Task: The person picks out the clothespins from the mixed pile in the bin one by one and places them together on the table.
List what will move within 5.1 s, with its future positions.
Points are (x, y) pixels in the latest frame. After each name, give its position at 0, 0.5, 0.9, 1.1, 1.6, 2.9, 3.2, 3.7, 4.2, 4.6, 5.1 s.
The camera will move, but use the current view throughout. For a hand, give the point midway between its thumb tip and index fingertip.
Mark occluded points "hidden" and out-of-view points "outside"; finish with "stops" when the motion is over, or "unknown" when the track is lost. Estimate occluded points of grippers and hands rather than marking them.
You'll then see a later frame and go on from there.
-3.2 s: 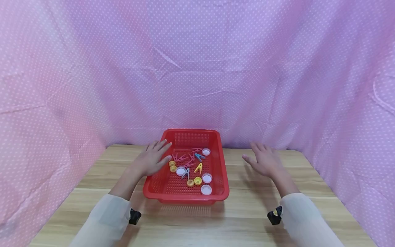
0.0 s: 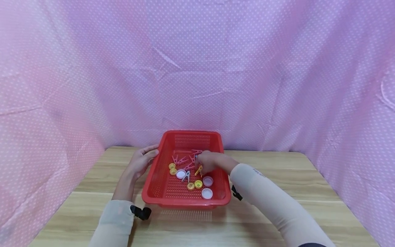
yellow clothespin: (199, 170) (198, 170) (197, 169) (197, 169) (197, 170) (205, 158) (214, 151) (232, 149) (250, 154) (260, 157) (272, 159)
right hand: (196, 174) (194, 175) (193, 173) (193, 173) (195, 174) (204, 161) (213, 155) (234, 153) (249, 158) (259, 161) (271, 163)

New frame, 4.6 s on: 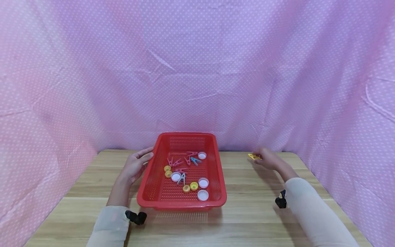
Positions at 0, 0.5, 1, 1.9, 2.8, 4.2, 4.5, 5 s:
yellow clothespin: (254, 157) (266, 159) (272, 162) stops
right hand: (254, 162) (265, 163) (272, 164) (273, 158) (257, 145) (212, 141) (204, 144) (191, 150)

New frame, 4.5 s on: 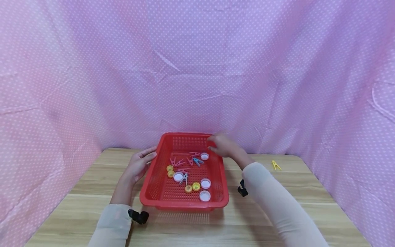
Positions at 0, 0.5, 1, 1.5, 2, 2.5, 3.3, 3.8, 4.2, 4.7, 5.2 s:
blue clothespin: (197, 161) (197, 161) (197, 161) (196, 161) (196, 164) (195, 166) (193, 167) (193, 166) (195, 164) (202, 158) (210, 152)
right hand: (207, 145) (194, 151) (191, 158) (193, 166) (191, 172) (192, 172) (190, 171) (191, 171) (193, 167) (201, 161) (209, 157)

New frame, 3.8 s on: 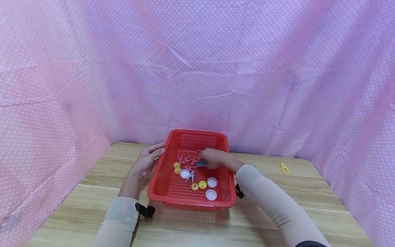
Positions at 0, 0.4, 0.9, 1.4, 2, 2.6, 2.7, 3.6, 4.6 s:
blue clothespin: (201, 164) (203, 162) (211, 156) (219, 151) (242, 145) (265, 145) (269, 148) (274, 165) (275, 169)
right hand: (199, 168) (201, 165) (209, 159) (218, 156) (239, 148) (264, 149) (266, 151) (273, 169) (273, 174)

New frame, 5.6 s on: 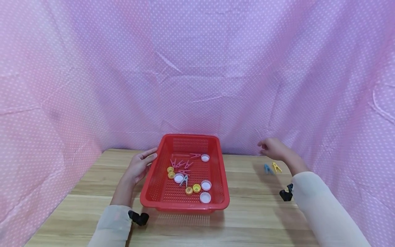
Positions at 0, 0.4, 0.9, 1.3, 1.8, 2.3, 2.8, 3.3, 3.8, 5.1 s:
right hand: (259, 151) (246, 146) (229, 143) (213, 141) (195, 144) (186, 147) (184, 153) (184, 160) (183, 165) (190, 161)

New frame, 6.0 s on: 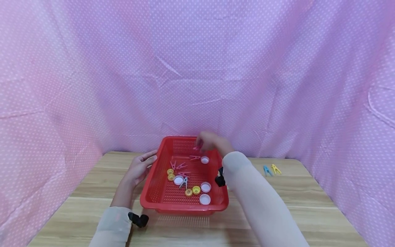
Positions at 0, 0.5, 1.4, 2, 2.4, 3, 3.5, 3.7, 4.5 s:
pink clothespin: (197, 148) (209, 144) (233, 141) (248, 148) (253, 158) (254, 168) (255, 172) (256, 171) (258, 169)
right hand: (198, 150) (211, 147) (235, 146) (249, 153) (254, 162) (255, 172) (256, 177) (256, 176) (258, 174)

